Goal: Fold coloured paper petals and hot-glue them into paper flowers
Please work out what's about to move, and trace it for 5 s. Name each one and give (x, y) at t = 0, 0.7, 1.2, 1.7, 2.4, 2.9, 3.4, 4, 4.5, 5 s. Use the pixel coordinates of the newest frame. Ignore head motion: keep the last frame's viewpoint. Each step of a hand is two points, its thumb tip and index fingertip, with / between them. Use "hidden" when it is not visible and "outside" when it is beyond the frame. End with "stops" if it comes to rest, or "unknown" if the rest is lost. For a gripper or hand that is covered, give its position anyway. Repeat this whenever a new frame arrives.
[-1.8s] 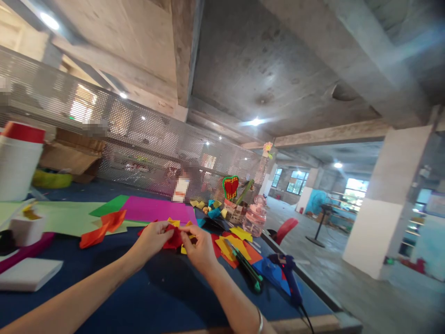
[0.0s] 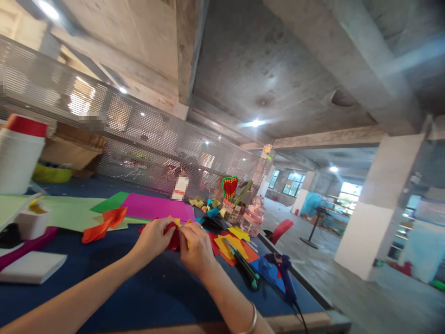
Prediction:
red folded paper petal: hidden hidden hidden hidden hidden hidden (153, 229) (153, 229) (157, 214) (164, 207)
red folded paper petal: (144, 229) (144, 229) (144, 229) (144, 229) (144, 229) (144, 229) (150, 216) hidden hidden hidden
left hand: (173, 227)/(173, 234) (175, 233)/(178, 237) (173, 237)/(178, 239) (172, 235)/(174, 235) (170, 242)/(174, 246) (170, 237)/(173, 242) (145, 210)/(148, 210) (147, 213)/(152, 207) (152, 210)/(152, 212) (164, 204)/(165, 204)
right hand: (182, 232)/(176, 233) (180, 233)/(182, 244) (183, 234)/(182, 241) (182, 237)/(179, 239) (179, 244)/(178, 244) (182, 236)/(181, 242) (193, 227)/(186, 230) (194, 229)/(194, 235) (187, 232)/(182, 227) (181, 219)/(181, 222)

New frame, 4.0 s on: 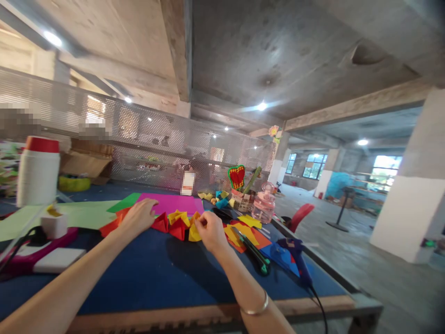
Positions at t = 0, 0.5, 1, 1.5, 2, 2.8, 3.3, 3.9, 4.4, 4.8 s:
red folded paper petal: (161, 224) (162, 209) (165, 202) (177, 216) (177, 213) (183, 218) (179, 217) (176, 217) (177, 221) (173, 219)
left hand: (153, 210)/(158, 203) (157, 205)/(159, 207) (165, 199)/(167, 199) (173, 213)/(173, 215) (172, 211)/(171, 208) (186, 226)/(185, 213) (184, 221)/(184, 214) (179, 221)/(180, 215) (173, 225)/(183, 220) (172, 222)/(177, 219)
right hand: (198, 220)/(198, 226) (192, 223)/(187, 219) (185, 212)/(185, 214) (188, 213)/(188, 218) (190, 210)/(188, 215) (190, 218)/(192, 220) (187, 220)/(189, 221) (180, 221)/(181, 223) (185, 224)/(183, 224) (182, 223)/(181, 221)

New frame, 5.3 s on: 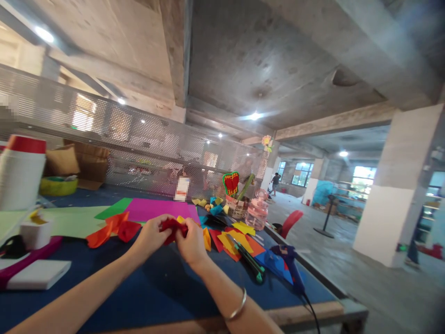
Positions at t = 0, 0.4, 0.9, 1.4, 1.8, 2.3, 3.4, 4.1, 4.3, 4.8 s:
left hand: (175, 229)/(178, 224) (174, 221)/(175, 224) (173, 220)/(172, 224) (172, 225)/(175, 224) (178, 226)/(178, 222) (174, 227)/(176, 224) (177, 224)/(176, 229) (174, 222)/(175, 228) (173, 222)/(174, 228) (171, 225)/(172, 232)

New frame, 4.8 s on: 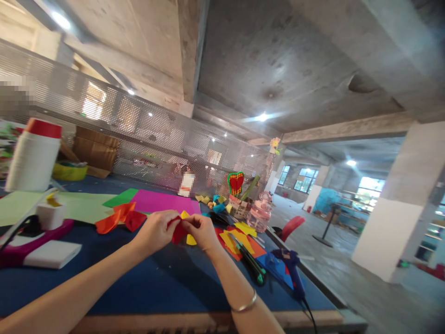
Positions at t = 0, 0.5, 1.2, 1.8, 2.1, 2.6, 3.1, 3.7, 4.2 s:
left hand: (177, 219)/(177, 226) (178, 221)/(179, 225) (176, 227)/(179, 230) (174, 231)/(181, 234) (176, 231)/(181, 234) (175, 215)/(174, 219) (179, 220)/(180, 221) (178, 218)/(179, 219) (183, 219)/(182, 217)
right hand: (181, 223)/(182, 224) (183, 226)/(181, 227) (186, 230)/(184, 229) (183, 235)/(181, 231) (183, 232)/(182, 231) (185, 219)/(186, 221) (181, 225)/(181, 228) (182, 223)/(182, 221) (185, 221)/(185, 215)

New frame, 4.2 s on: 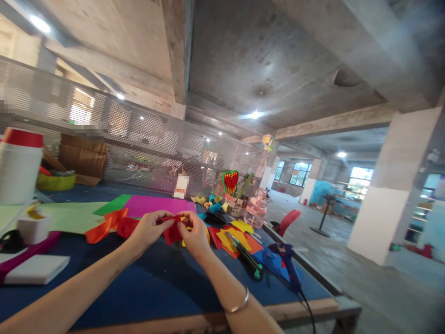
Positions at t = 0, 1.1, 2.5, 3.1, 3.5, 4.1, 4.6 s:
left hand: (176, 221)/(176, 219) (178, 221)/(177, 225) (167, 226)/(173, 228) (168, 224)/(167, 226) (172, 225)/(169, 225) (176, 220)/(175, 219) (175, 221)/(175, 221)
right hand: (179, 223)/(178, 217) (180, 227)/(175, 229) (178, 226)/(177, 229) (175, 224)/(179, 218) (183, 221)/(179, 224) (179, 224)/(176, 217) (178, 227)/(173, 228)

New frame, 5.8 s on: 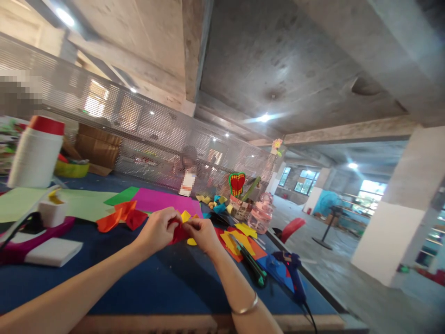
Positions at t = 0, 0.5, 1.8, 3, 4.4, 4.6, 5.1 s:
left hand: (174, 222)/(180, 224) (177, 224)/(181, 224) (185, 213)/(183, 222) (181, 222)/(184, 222) (176, 218)/(178, 222) (176, 221)/(178, 225) (173, 225)/(176, 229)
right hand: (183, 225)/(181, 230) (184, 227)/(184, 230) (189, 222)/(188, 226) (188, 224)/(184, 222) (185, 219)/(185, 227) (183, 224)/(184, 231) (183, 230)/(184, 235)

